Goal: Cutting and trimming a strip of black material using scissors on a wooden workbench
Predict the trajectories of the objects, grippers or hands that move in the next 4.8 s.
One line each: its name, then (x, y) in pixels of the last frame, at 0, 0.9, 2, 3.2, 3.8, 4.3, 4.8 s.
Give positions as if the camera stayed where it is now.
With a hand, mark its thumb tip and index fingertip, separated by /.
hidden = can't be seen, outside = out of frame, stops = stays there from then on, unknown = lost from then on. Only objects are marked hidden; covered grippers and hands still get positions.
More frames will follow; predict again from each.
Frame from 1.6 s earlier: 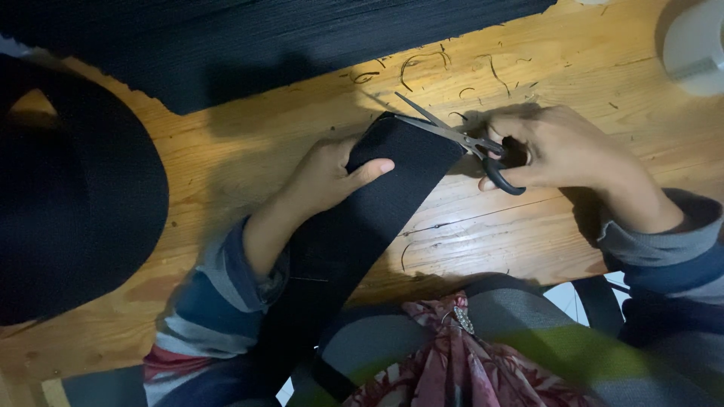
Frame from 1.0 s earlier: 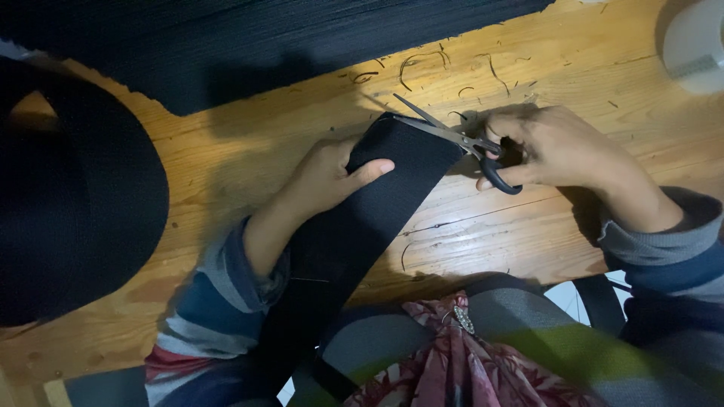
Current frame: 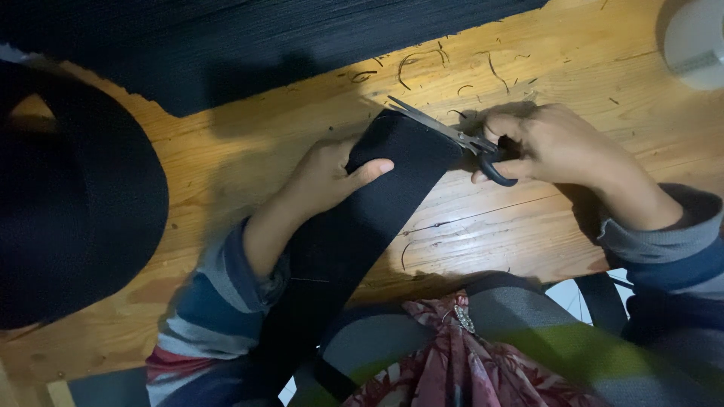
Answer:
black-handled scissors: (464, 140) (464, 137) (469, 140) (466, 140) (464, 139) (465, 139) (483, 122)
left hand: (385, 164)/(380, 152) (387, 164)/(382, 143) (387, 165)/(376, 156) (385, 165)/(384, 148) (386, 165)/(381, 145) (388, 166)/(386, 141) (387, 165)/(385, 130)
right hand: (481, 183)/(495, 151) (483, 178)/(492, 150) (490, 188)/(501, 155) (484, 184)/(499, 150) (484, 181)/(493, 150) (482, 179)/(492, 153) (494, 171)/(510, 136)

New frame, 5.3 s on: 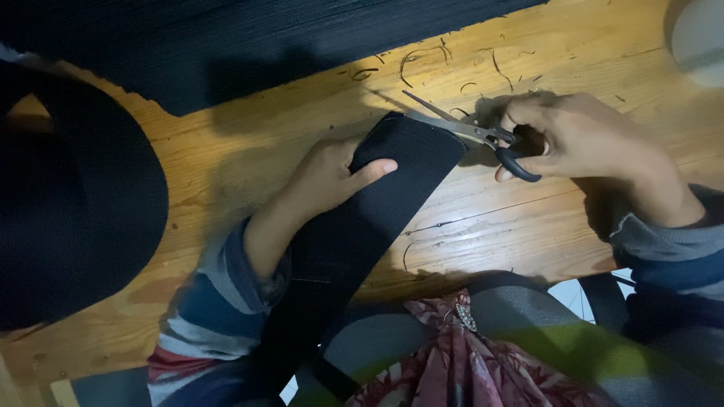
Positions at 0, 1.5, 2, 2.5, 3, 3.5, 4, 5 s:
black-handled scissors: (483, 135) (484, 120) (481, 95) (489, 103) (483, 111) (490, 99) (489, 122) (475, 133)
left hand: (390, 165)/(381, 151) (388, 163)/(386, 134) (393, 162)/(380, 151) (392, 161)/(383, 146) (392, 158)/(382, 143) (388, 160)/(374, 156) (389, 158)/(376, 153) (387, 162)/(372, 164)
right hand: (505, 180)/(510, 143) (496, 165)/(505, 143) (485, 141)/(506, 118) (482, 142)/(506, 117) (486, 144)/(505, 121) (487, 144)/(513, 119) (490, 168)/(517, 136) (491, 177)/(516, 144)

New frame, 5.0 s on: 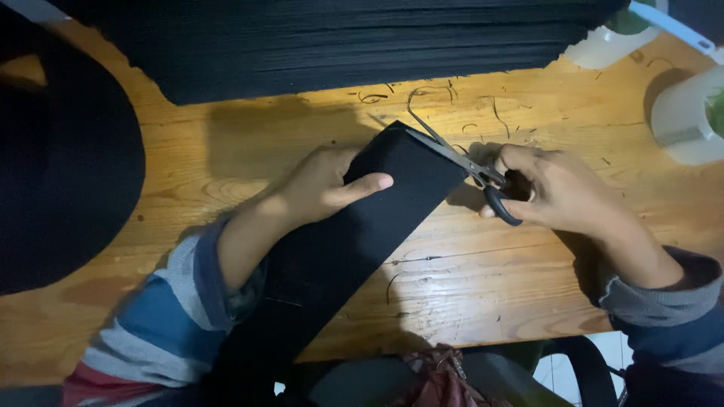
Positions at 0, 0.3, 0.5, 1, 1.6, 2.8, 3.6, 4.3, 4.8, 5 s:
black-handled scissors: (473, 170) (475, 171) (472, 170) (511, 127) (478, 159) (491, 183) (488, 192) (489, 192) (488, 188) (488, 186)
left hand: (387, 178)/(369, 181) (387, 179)/(376, 175) (387, 180)/(368, 179) (388, 179)/(370, 179) (389, 181)/(379, 173) (382, 181)/(353, 182) (377, 177)/(367, 169) (377, 178)/(354, 174) (376, 177)/(368, 167) (376, 178)/(359, 171)
right hand: (485, 215)/(511, 185) (486, 216)/(509, 186) (485, 218)/(510, 191) (532, 165)/(544, 144) (488, 205)/(509, 173) (502, 235)/(525, 200) (498, 238)/(520, 200) (499, 245)/(521, 200) (496, 240)/(522, 198) (495, 239)/(523, 199)

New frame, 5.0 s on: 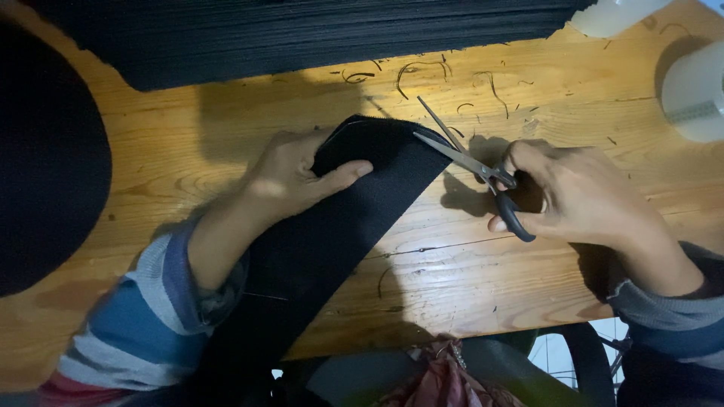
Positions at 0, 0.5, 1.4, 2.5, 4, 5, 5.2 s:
left hand: (362, 168)/(344, 160) (363, 167)/(348, 158) (363, 168)/(345, 162) (367, 161)/(335, 166) (371, 174)/(357, 163) (372, 177)/(371, 155) (372, 177)/(366, 165)

